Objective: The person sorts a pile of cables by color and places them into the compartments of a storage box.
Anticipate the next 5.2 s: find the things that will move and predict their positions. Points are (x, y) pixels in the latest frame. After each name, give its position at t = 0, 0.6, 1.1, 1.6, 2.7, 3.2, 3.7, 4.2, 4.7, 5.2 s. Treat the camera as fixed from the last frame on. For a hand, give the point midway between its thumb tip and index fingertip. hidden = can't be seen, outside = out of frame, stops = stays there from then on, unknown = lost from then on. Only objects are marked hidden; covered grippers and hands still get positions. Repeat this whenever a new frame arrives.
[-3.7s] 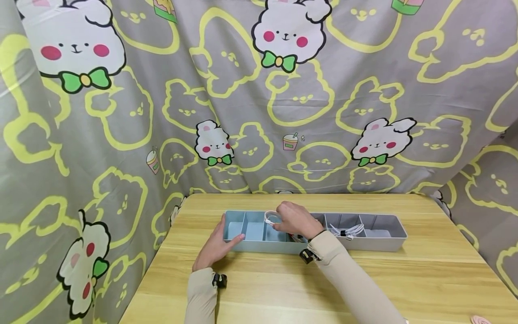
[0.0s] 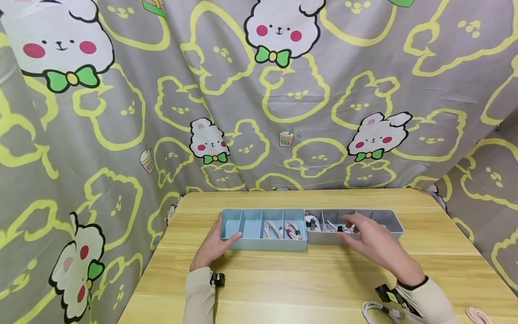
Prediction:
coiled white cable with black tie: (380, 313) (380, 313) (380, 313) (380, 313) (373, 310) (374, 310) (376, 308) (379, 306) (381, 302) (384, 297)
right hand: (341, 228) (359, 247) (371, 269) (373, 293) (374, 319) (375, 319) unknown

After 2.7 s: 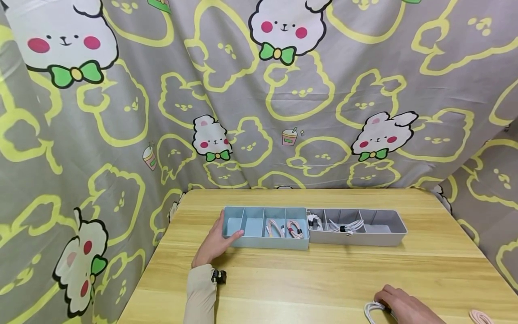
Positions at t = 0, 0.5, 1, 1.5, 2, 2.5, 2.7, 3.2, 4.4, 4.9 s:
coiled white cable with black tie: (376, 311) (376, 311) (379, 309) (382, 307) (385, 303) (388, 298) (389, 296) (390, 290) (395, 272) (395, 266)

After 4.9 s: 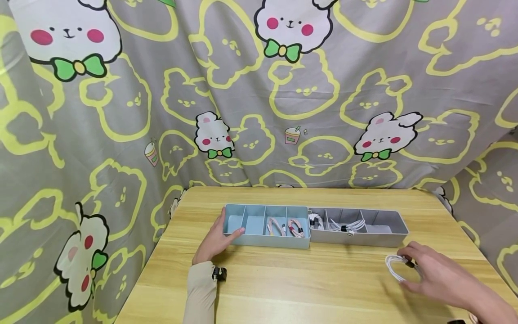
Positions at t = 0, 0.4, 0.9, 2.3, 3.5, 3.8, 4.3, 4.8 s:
coiled white cable with black tie: (399, 267) (402, 259) (404, 252) (404, 231) (399, 221) (395, 219) (391, 216) (386, 215)
right hand: (401, 275) (404, 266) (406, 259) (406, 238) (401, 225) (398, 223) (392, 220) (386, 219)

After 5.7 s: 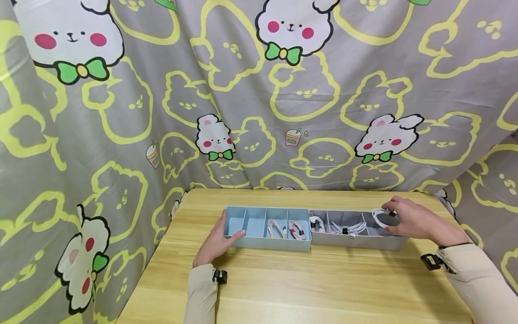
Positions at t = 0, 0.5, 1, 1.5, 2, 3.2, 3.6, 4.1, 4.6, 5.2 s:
coiled white cable with black tie: (384, 218) (384, 219) (384, 220) (384, 220) (384, 221) (378, 227) stops
right hand: (386, 222) (384, 222) (385, 224) (384, 225) (385, 225) (385, 225) (387, 225) (390, 226) (395, 227) (408, 233)

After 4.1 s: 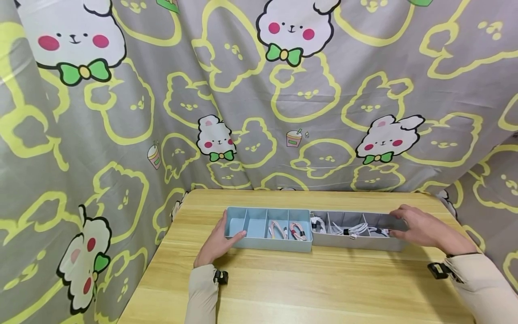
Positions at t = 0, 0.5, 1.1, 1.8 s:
right hand: (392, 227) (396, 228) (410, 234) (438, 244)

